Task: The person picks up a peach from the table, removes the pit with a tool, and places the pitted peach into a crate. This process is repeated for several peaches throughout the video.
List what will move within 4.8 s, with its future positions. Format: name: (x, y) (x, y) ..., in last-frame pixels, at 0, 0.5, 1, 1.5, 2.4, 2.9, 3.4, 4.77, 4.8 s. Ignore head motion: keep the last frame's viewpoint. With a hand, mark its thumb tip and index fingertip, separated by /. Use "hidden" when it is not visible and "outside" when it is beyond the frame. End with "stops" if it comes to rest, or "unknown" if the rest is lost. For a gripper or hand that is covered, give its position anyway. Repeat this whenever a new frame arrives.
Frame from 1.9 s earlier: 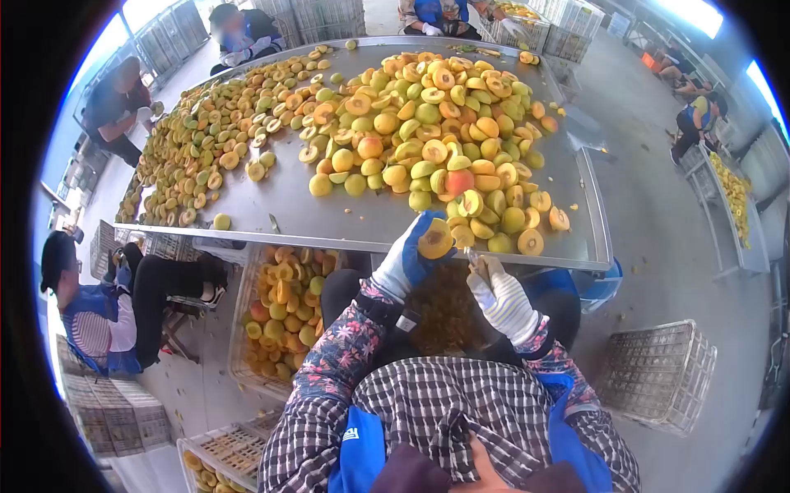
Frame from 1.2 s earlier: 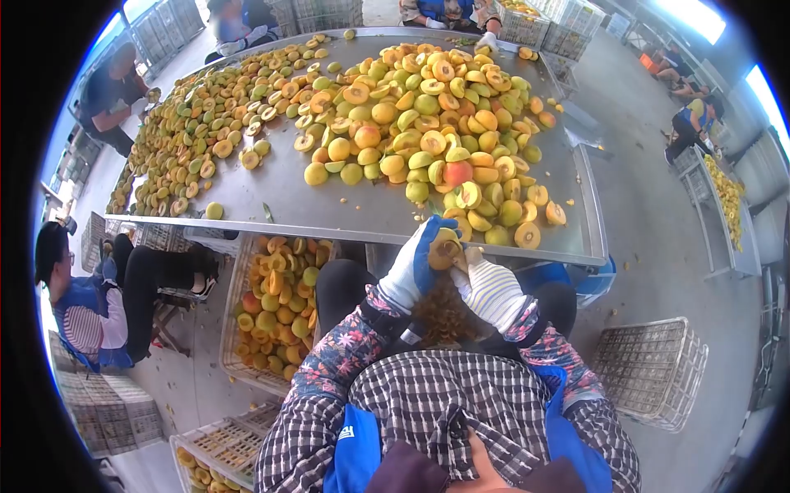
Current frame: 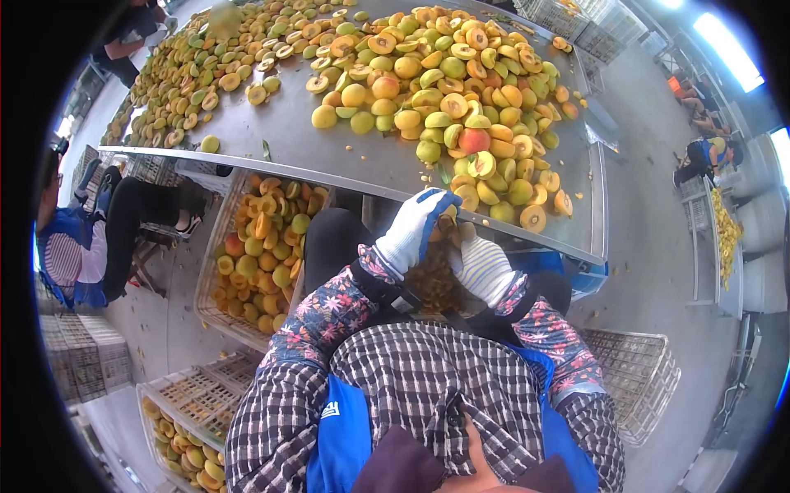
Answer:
left hand: (447, 228)/(457, 206) (446, 229)/(458, 205) (448, 209)/(453, 201) (450, 212)/(452, 197) (452, 208)/(457, 207) (440, 192)/(455, 204) (433, 189)/(446, 196) (453, 200)/(461, 220) (453, 201)/(460, 220)
right hand: (451, 253)/(452, 232) (448, 252)/(452, 231) (453, 247)/(456, 231) (452, 248)/(449, 223) (445, 250)/(441, 242) (444, 246)/(442, 239) (437, 246)/(432, 254) (448, 256)/(448, 247) (449, 256)/(450, 248)

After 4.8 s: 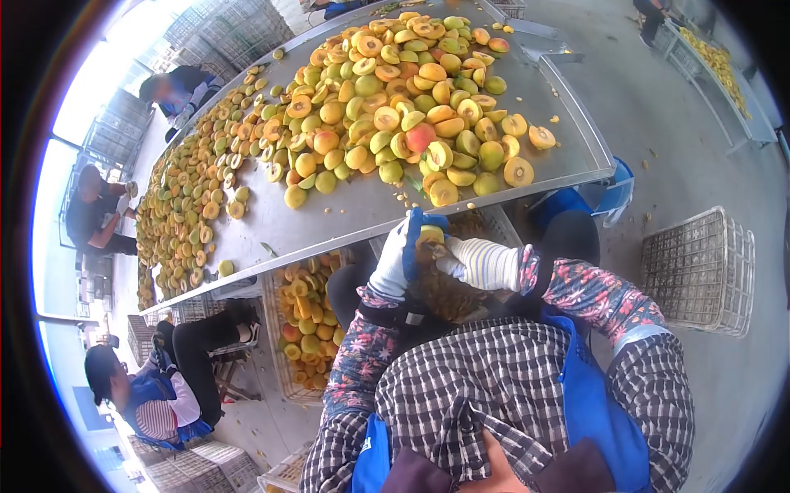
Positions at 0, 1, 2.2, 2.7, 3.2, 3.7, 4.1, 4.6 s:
wooden-handled pitting tool: (439, 251) (439, 252) (458, 260) (477, 256) (468, 254) (429, 225) (432, 235) (431, 246)
yellow peach half: (434, 181) (434, 181) (434, 181) (434, 181) (434, 182) (408, 215) (418, 221) (420, 228)
left hand: (414, 212)/(436, 222) (417, 206)/(441, 222) (343, 224)/(337, 222) (445, 175)/(419, 194) (434, 174)/(420, 171) (375, 199)/(404, 189) (388, 206)/(418, 198) (395, 199)/(429, 213)
right hand: (437, 262)/(440, 252) (434, 259)/(429, 267) (471, 278)/(468, 254) (482, 276)/(479, 248) (475, 274)/(472, 246) (437, 241)/(435, 219) (434, 250)/(439, 233) (429, 265)/(428, 251)

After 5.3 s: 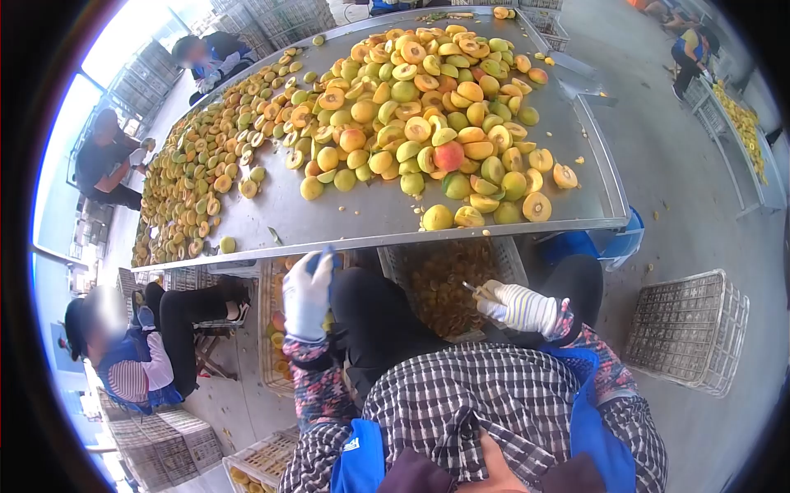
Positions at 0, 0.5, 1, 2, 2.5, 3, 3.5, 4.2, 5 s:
wooden-handled pitting tool: (476, 291) (473, 285) (462, 253) (457, 261) (451, 265) (445, 263) (436, 272) (441, 282) (469, 294)
yellow-green peach half: (437, 218) (444, 211) (417, 228) (451, 253) (445, 250) (439, 245) (435, 253) (438, 257) hidden
left hand: (325, 254)/(332, 263) (452, 220)/(438, 197) (404, 212)/(424, 205) (434, 234)/(447, 235) (429, 225)/(447, 236) (421, 227)/(440, 231) (418, 221)/(444, 243) (431, 223)/(448, 238) (307, 247)/(299, 237)
right hand: (477, 309)/(483, 302) (473, 302)/(480, 293) (463, 273)/(465, 261) (463, 281)/(470, 271) (453, 281)/(458, 270) (444, 281)/(452, 271) (431, 286)/(428, 268) (438, 273)/(441, 295) (474, 306)/(473, 286)

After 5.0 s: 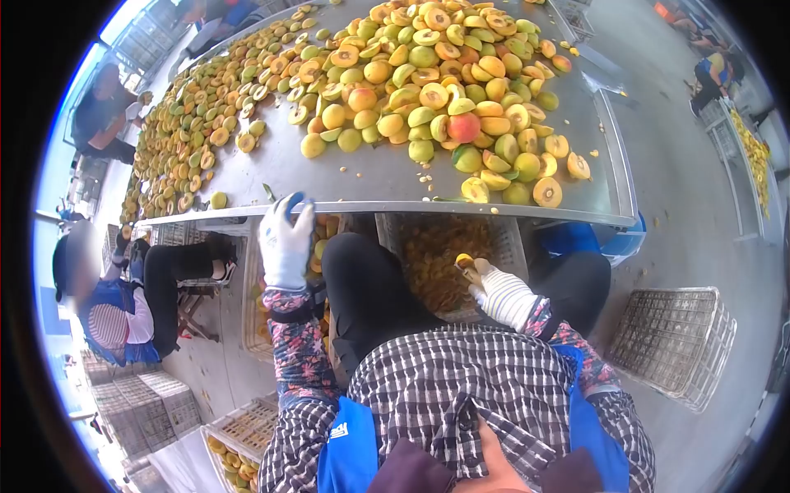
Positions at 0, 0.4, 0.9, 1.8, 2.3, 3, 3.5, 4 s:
wooden-handled pitting tool: (470, 272) (483, 263) (478, 223) (453, 231) (449, 229) (452, 234) (447, 246) (448, 235)
yellow peach half: (475, 190) (485, 189) (447, 201) (439, 215) (438, 209) (439, 222) (441, 228) (439, 214)
left hand: (305, 207)/(296, 195) (492, 197)/(477, 174) (440, 186)/(449, 176) (409, 185)/(441, 189) (404, 184)/(438, 187) (437, 213)/(438, 198) (425, 196)/(443, 208) (429, 197)/(439, 200)
right hand: (474, 286)/(475, 265) (490, 281)/(489, 242) (477, 243)/(486, 217) (457, 255)/(460, 234) (448, 253)/(448, 226) (461, 239)/(469, 234) (451, 257)/(450, 247) (442, 253)/(447, 231)

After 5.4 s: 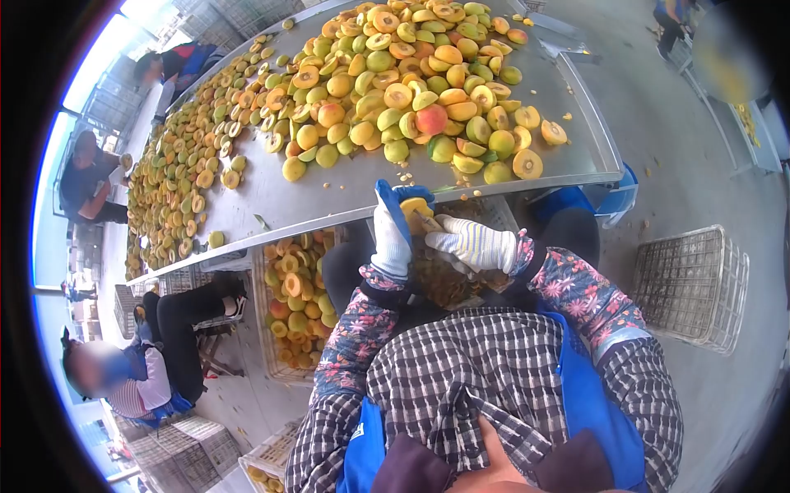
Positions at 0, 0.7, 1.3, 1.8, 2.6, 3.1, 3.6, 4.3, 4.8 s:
wooden-handled pitting tool: (430, 223) (424, 235) (429, 236) (429, 238) (432, 248) (434, 249) (433, 256) (454, 231) (498, 284)
yellow peach half: (416, 212) (417, 219) (420, 220) (426, 225) (428, 230) (431, 233) (404, 231) hidden hidden
left hand: (380, 184)/(421, 195) (395, 180)/(426, 205) (396, 184)/(426, 205) (411, 188)/(434, 209) (416, 191)/(435, 218) (422, 194)/(443, 221) (379, 194)/(411, 207) (279, 250)/(276, 245) (470, 156)/(456, 145)
right hand: (426, 239)/(427, 240) (419, 247)/(420, 236) (418, 246)/(417, 227) (425, 246)/(423, 256) (422, 254)/(426, 247) (430, 253)/(433, 265) (428, 271)/(427, 267) (449, 237)/(442, 233) (524, 279)/(426, 304)

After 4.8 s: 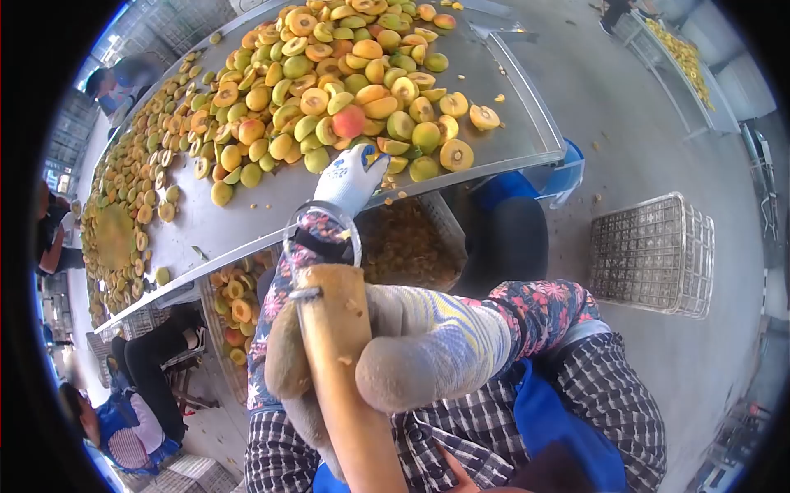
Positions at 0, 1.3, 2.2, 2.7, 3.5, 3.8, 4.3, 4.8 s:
wooden-handled pitting tool: (343, 364) (364, 282) (363, 240) (367, 244) (367, 252) (359, 244) (358, 238) (371, 241)
yellow-green peach half: (377, 161) (317, 219) (345, 222) (353, 235) (353, 238) (342, 227) (341, 216) (358, 223)
left hand: (387, 158)/(372, 147) (271, 212)/(298, 195) (340, 227)/(336, 203) (347, 242)/(344, 215) (321, 208)/(356, 222) (315, 224)/(333, 208) (316, 218)/(328, 208) (341, 221)/(347, 212)
right hand: (356, 373)/(277, 384) (362, 264)/(352, 254) (367, 256)/(365, 238) (372, 258)/(375, 240) (372, 271)/(374, 251) (356, 263)/(358, 251) (349, 252)/(348, 243) (365, 259)/(362, 249)

